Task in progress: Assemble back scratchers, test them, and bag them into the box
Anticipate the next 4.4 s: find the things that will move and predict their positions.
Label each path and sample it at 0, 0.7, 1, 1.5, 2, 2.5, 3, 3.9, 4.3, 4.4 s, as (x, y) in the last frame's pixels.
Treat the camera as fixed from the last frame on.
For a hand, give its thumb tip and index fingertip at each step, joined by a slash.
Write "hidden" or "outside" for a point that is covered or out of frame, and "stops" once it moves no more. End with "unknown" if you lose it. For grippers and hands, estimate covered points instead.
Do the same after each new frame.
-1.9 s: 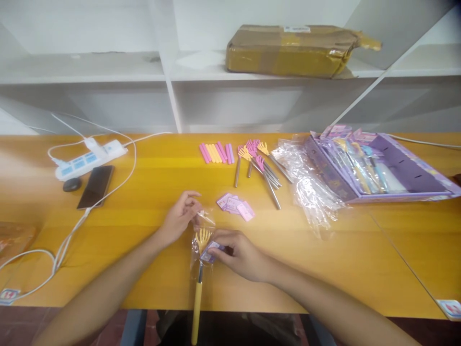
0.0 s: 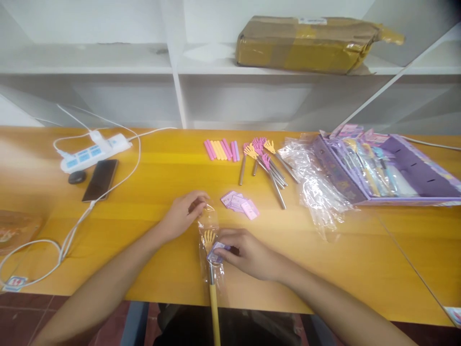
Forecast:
yellow back scratcher in clear bag: (212, 277) (223, 278) (224, 280) (225, 279) (225, 281) (225, 280) (226, 283) (228, 281) stops
purple label card: (218, 251) (233, 246) (232, 222) (224, 209) (224, 211) (223, 215) (223, 219) (222, 223) stops
left hand: (206, 205)/(208, 202) (212, 212)/(218, 210) (211, 214)/(223, 209) (204, 209)/(222, 207) (201, 208)/(219, 208) (200, 207)/(222, 209) (201, 207)/(224, 208) (203, 210)/(227, 204) stops
right hand: (215, 251)/(216, 262) (231, 246)/(234, 256) (233, 219)/(230, 221) (234, 210)/(229, 210) (235, 213)/(229, 206) (235, 215)/(225, 207) (235, 217)/(223, 212) (232, 229)/(217, 216) (227, 228)/(219, 212) (227, 224)/(228, 196)

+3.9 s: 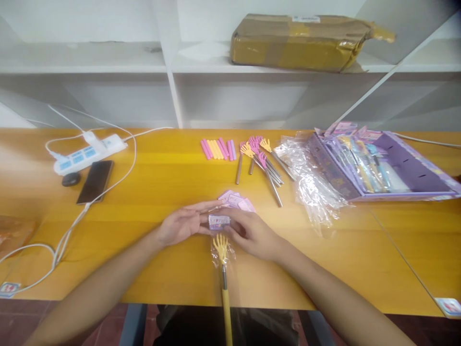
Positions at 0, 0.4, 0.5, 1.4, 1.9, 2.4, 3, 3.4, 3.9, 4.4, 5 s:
yellow back scratcher in clear bag: (225, 281) (226, 279) (229, 279) (223, 272) (217, 273) (218, 277) (220, 279) (224, 279) (229, 265) (211, 223) (353, 116)
purple label card: (219, 222) (219, 223) (220, 223) (222, 215) (220, 215) (220, 221) (219, 222) (220, 222) (227, 208) (188, 173) (399, 35)
left hand: (199, 210)/(223, 203) (199, 211)/(222, 204) (199, 213)/(222, 205) (218, 228)/(225, 221) (217, 222)/(221, 217) (220, 229)/(223, 224) (218, 227)/(211, 231) (218, 227)/(216, 231) (230, 257)/(231, 237) (206, 207)/(198, 205) (206, 212)/(214, 206)
right hand: (229, 228)/(214, 216) (224, 227)/(216, 211) (224, 224)/(224, 196) (225, 227)/(213, 222) (223, 220)/(217, 209) (226, 214)/(215, 221) (219, 225)/(212, 220) (222, 227)/(210, 219) (229, 210)/(221, 205) (215, 240)/(217, 236) (312, 157)/(311, 160)

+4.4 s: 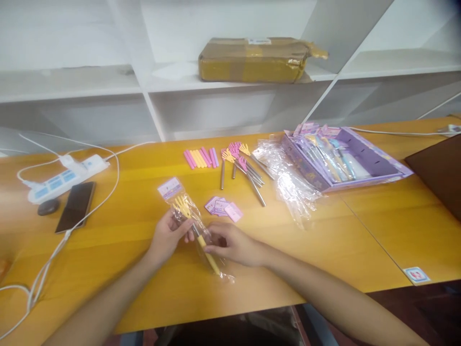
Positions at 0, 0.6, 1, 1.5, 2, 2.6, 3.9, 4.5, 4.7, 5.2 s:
yellow back scratcher in clear bag: (197, 234) hidden (340, 146) (346, 147) (366, 151) stops
purple label card: (170, 188) (317, 64) (325, 129) (327, 127) (331, 129) stops
pink handle grip: (189, 160) (189, 160) (189, 160) (189, 160) (189, 160) (189, 160) (189, 160) (189, 159) (175, 138) (203, 123)
telescopic rod with pink claw: (254, 185) (254, 185) (254, 185) (254, 185) (254, 185) (252, 183) (251, 181) (252, 180) (266, 162) (405, 53)
left hand: (192, 219)/(185, 217) (193, 223)/(201, 216) (196, 225)/(203, 223) (200, 228)/(206, 228) (202, 232)/(207, 233) (202, 234)/(203, 233) (193, 170)/(181, 148) (195, 169)/(182, 145) (183, 145)/(167, 125) (196, 140)/(203, 144)
right hand: (203, 251)/(206, 246) (280, 160)/(281, 162) (334, 152)/(338, 153) (341, 152)/(349, 150) unknown

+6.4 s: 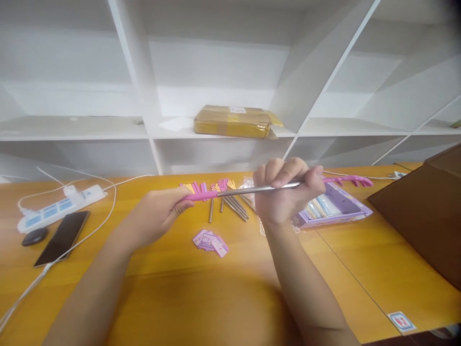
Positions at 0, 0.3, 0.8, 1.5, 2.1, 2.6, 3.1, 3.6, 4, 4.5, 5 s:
pink handle grip: (196, 197) (197, 201) (197, 202) (184, 183) (185, 185) (166, 180) (171, 182) (177, 186) (185, 190) stops
telescopic rod with pink claw: (281, 186) (276, 187) (277, 190) (250, 163) (247, 174) (234, 172) (232, 173) (232, 178) (233, 182) (227, 183) (223, 185)
left hand: (192, 201)/(185, 209) (191, 204)/(187, 211) (193, 208)/(185, 213) (182, 190)/(178, 191) (181, 190)/(183, 187) (163, 184)/(167, 178) (170, 187)/(176, 183) (176, 191)/(184, 184) (184, 195)/(194, 186) stops
right hand: (324, 155)/(281, 190) (312, 153)/(278, 191) (315, 158)/(278, 192) (268, 149)/(271, 151) (285, 151)/(281, 172) (273, 147)/(269, 156) (265, 153)/(259, 157) (259, 157)/(250, 164) (254, 161)/(244, 169) (244, 164)/(236, 172) (239, 168)/(229, 175)

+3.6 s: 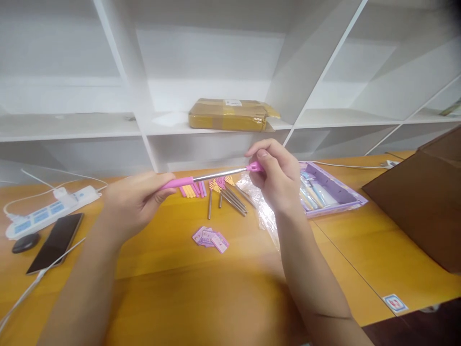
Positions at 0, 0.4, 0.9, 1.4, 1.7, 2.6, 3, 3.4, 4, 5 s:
pink handle grip: (173, 184) (182, 187) (182, 186) (181, 188) (183, 191) (182, 199) (153, 197) (168, 193) (164, 194) (75, 154)
telescopic rod with pink claw: (230, 172) (232, 177) (226, 178) (221, 180) (225, 182) (226, 191) (202, 191) (201, 186) (201, 189) (229, 145)
left hand: (172, 188)/(181, 181) (181, 193)/(192, 182) (184, 193)/(192, 182) (183, 195)/(191, 184) (185, 197)/(193, 187) (188, 205)/(195, 194) (163, 199)/(170, 194) (171, 198)/(168, 201) (179, 197)/(184, 191) (91, 153)/(84, 154)
right hand: (258, 149)/(249, 158) (254, 154)/(243, 162) (243, 158)/(235, 167) (237, 162)/(228, 170) (243, 163)/(233, 171) (249, 172)/(231, 180) (216, 183)/(209, 181) (214, 188)/(210, 185) (214, 190)/(211, 189) (336, 139)/(329, 139)

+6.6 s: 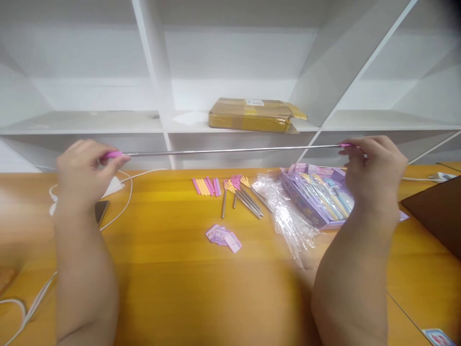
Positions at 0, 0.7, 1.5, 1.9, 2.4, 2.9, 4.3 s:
pink handle grip: (110, 155) (114, 154) (104, 158) (102, 162) (123, 157) (160, 165) (181, 176)
telescopic rod with pink claw: (239, 149) (238, 148) (239, 150) (235, 157) (232, 156) (241, 161) (223, 180)
left hand: (129, 153)/(118, 160) (130, 153)/(118, 158) (117, 159)/(111, 163) (116, 162)/(110, 166) (136, 156)/(131, 156) (172, 165)/(172, 162) (204, 183)/(210, 178)
right hand: (352, 150)/(338, 144) (346, 148)/(334, 143) (359, 147)/(340, 144) (353, 154)/(337, 155) (326, 161)/(318, 157) (306, 162)/(299, 161) (234, 186)/(225, 186)

